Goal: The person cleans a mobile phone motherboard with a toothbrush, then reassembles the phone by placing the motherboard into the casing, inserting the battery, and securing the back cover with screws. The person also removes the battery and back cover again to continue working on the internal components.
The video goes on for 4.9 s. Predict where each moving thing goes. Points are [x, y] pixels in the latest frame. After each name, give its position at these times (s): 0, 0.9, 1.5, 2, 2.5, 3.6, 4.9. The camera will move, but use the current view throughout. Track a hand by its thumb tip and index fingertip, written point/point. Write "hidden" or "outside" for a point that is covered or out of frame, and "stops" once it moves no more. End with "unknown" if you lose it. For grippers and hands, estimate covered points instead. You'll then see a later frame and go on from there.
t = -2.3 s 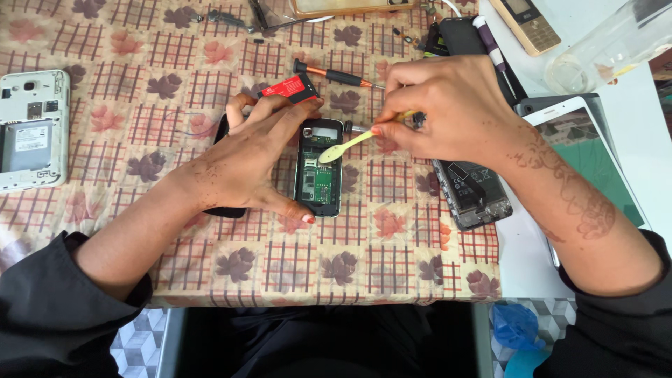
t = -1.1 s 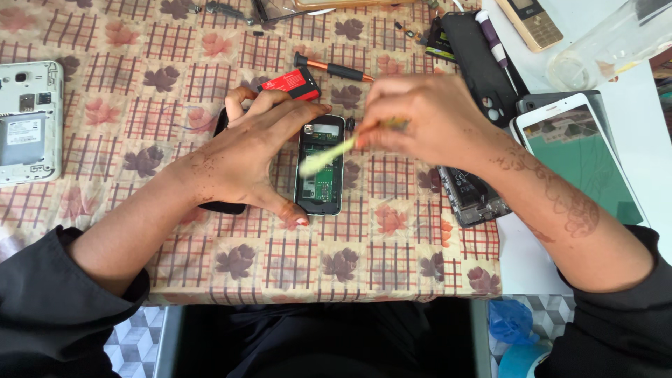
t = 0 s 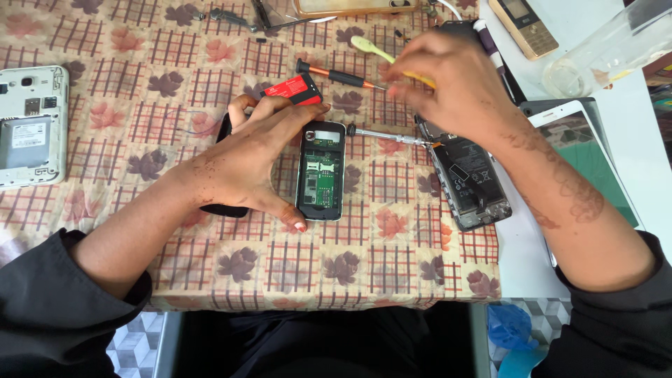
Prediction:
yellow-green toothbrush: [407, 69] [421, 73] stops
silver precision screwdriver: [391, 136] [377, 87] [367, 86] [365, 84] [364, 95] [370, 84] [375, 87]
small black phone with exposed green circuit board: [321, 170] [323, 176] [323, 177] [325, 177] [328, 180] stops
left hand: [297, 237]/[320, 108] [295, 242]/[324, 130] [298, 243]/[326, 129] [302, 243]/[328, 133] [304, 243]/[330, 134] [312, 245]/[333, 136] [311, 235]/[333, 136]
right hand: [391, 98]/[390, 77] [374, 96]/[403, 48] [353, 112]/[377, 50] [358, 110]/[383, 50] [361, 125]/[375, 68] [353, 108]/[382, 40] [359, 114]/[383, 52]

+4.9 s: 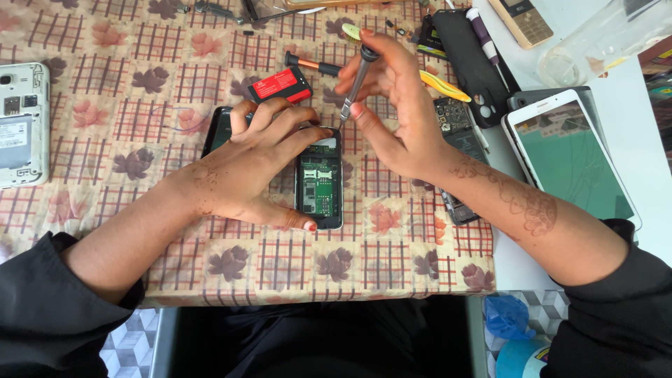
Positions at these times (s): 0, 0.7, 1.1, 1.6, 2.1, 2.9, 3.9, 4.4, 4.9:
silver precision screwdriver: [357, 83] [354, 80] [361, 77] [350, 87] [374, 113] [381, 134] [386, 118] [383, 127] [383, 133]
left hand: [302, 234]/[322, 133] [304, 235]/[324, 133] [306, 235]/[324, 133] [302, 236]/[319, 131] [302, 235]/[331, 136] stops
right hand: [347, 110]/[369, 45] [348, 104]/[364, 45] [358, 98]/[381, 39] [337, 121]/[352, 55] [362, 123]/[391, 118] [374, 138]/[398, 122] [388, 134]/[399, 116] [382, 138]/[381, 142] [387, 135]/[384, 145]

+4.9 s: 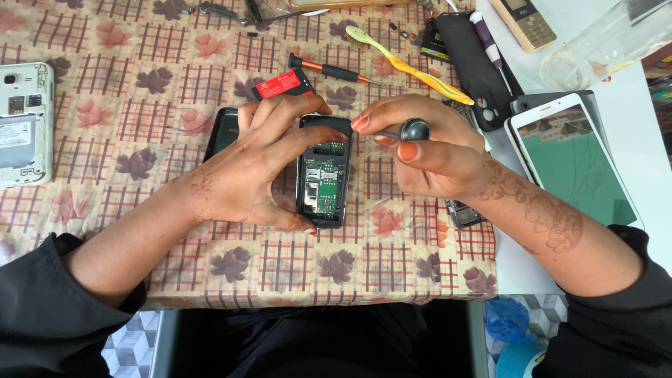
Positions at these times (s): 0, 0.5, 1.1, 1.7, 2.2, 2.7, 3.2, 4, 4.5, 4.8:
silver precision screwdriver: [387, 133] [389, 133] [387, 133] [374, 133] [344, 182] [345, 202] [348, 203] [341, 208] [369, 184] [370, 196]
small black phone with exposed green circuit board: [323, 172] [322, 172] [322, 173] [322, 171] [320, 164] [317, 164] [334, 164] [336, 159] [332, 160] [328, 159]
left hand: [302, 236]/[337, 140] [302, 234]/[336, 139] [303, 237]/[337, 138] [300, 234]/[324, 121] [299, 228]/[321, 112] [299, 226]/[319, 112] [299, 225]/[325, 199] [317, 218]/[321, 212] [315, 219]/[327, 213] [320, 219]/[327, 213]
right hand: [391, 135]/[390, 146] [391, 137]/[393, 146] [389, 132]/[388, 144] [373, 153]/[396, 96] [351, 197]/[346, 154] [348, 214]/[338, 195] [337, 223]/[318, 204] [347, 225]/[347, 202] [358, 212]/[377, 163] [371, 206]/[383, 189]

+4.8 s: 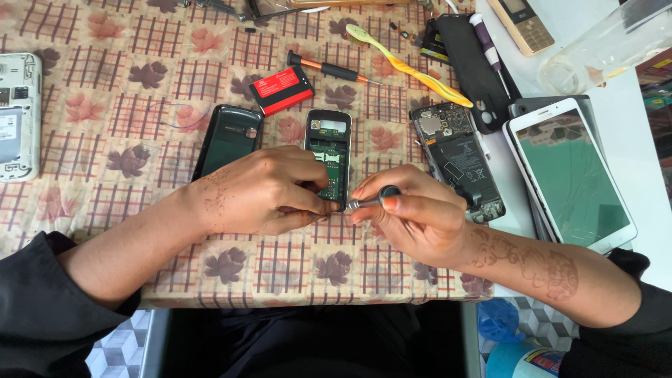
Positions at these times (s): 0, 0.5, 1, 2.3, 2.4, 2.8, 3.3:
silver precision screwdriver: [370, 201] [356, 217] [362, 192] stops
right hand: [370, 210]/[384, 195] [347, 239]/[376, 226] [366, 203]/[372, 174] [358, 204]/[365, 187] [361, 202]/[369, 177] [360, 203]/[372, 180] [364, 206]/[369, 179]

